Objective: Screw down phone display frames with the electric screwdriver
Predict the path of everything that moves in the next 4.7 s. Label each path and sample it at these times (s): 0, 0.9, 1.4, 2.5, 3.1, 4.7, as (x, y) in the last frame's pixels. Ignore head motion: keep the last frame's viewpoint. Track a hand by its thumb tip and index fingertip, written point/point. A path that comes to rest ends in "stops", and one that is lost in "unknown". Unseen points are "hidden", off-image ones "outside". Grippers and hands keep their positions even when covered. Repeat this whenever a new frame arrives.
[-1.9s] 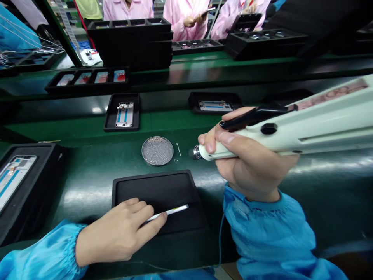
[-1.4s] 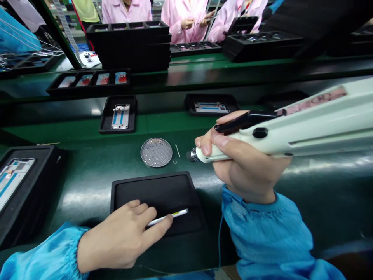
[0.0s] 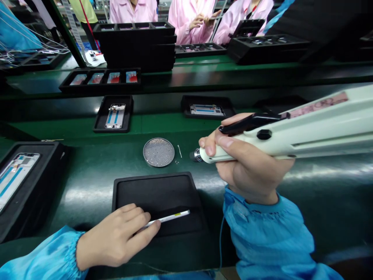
white electric screwdriver: (288, 132) (322, 127) (333, 124) outside (312, 104) (235, 115)
phone display frame with blue strips: (164, 219) (163, 216) (162, 213) (143, 208) (142, 111) (132, 116)
black foam tray: (159, 207) (159, 207) (159, 207) (145, 202) (137, 113) (127, 116)
left hand: (142, 230)/(158, 224) (145, 228)/(170, 215) (143, 227)/(169, 212) (124, 201)/(131, 190) (130, 98)/(126, 99) unknown
right hand: (217, 134)/(229, 126) (220, 135)/(233, 125) (224, 131)/(234, 124) (273, 105)/(291, 96) (258, 102)/(268, 94) (201, 120)/(210, 113)

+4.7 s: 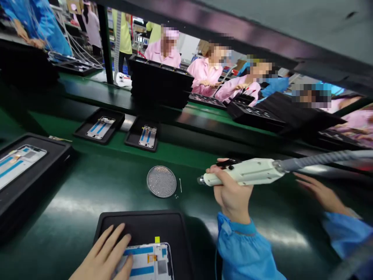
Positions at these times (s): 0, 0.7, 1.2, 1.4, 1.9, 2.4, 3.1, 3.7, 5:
white electric screwdriver: (244, 173) (180, 160) (180, 161) (179, 160) (182, 206) (173, 206) (171, 212) (213, 181) (262, 186)
phone display frame with blue strips: hidden (154, 241) (155, 242) (154, 243) (152, 243) (155, 246) (156, 248) (158, 246) (166, 269)
right hand: (213, 167)/(222, 163) (161, 160)/(166, 156) (160, 161)/(164, 158) (162, 160)/(167, 155) (159, 208)/(159, 196) (154, 208)/(154, 197) (151, 213)/(151, 205) (191, 177)/(196, 170) (208, 178)/(214, 173)

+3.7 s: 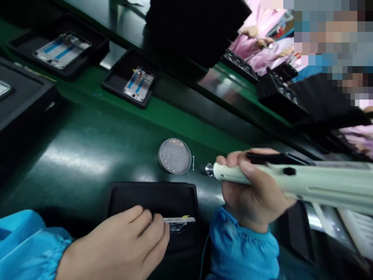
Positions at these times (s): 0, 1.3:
white electric screwdriver: (297, 179) outside
phone display frame with blue strips: (170, 222) (179, 252)
left hand: (153, 240)/(166, 226) (159, 263)/(180, 253)
right hand: (245, 163)/(257, 155) (271, 169)/(292, 164)

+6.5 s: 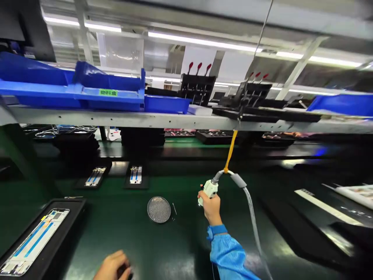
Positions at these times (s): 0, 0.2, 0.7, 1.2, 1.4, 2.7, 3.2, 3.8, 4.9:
white electric screwdriver: (209, 191) (207, 186) (207, 188) (204, 188) (203, 188) (202, 189) (200, 191) (201, 194) (201, 196)
round metal screw dish: (159, 209) (159, 209) (159, 213) (165, 214) (165, 214) (163, 215) stops
left hand: (140, 254)/(134, 257) (155, 229)/(151, 228) (160, 225)/(156, 227) (165, 225)/(161, 228) (165, 225)/(162, 228) (163, 230)/(155, 216) (162, 228)/(155, 218) (163, 229)/(155, 216) (164, 230)/(157, 211)
right hand: (199, 186)/(199, 184) (198, 183)/(198, 181) (196, 188)/(197, 184) (194, 190)/(194, 186) (194, 190)/(194, 188) (192, 190)/(191, 193) (188, 192)/(192, 185) (186, 201)/(183, 197) (185, 201)/(182, 199)

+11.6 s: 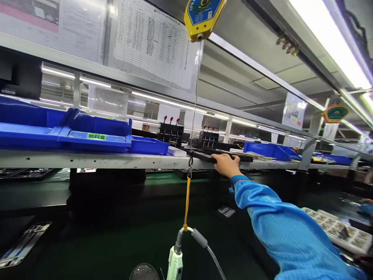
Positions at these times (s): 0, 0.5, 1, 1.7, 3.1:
black foam tray: (220, 156) (208, 223) outside outside outside

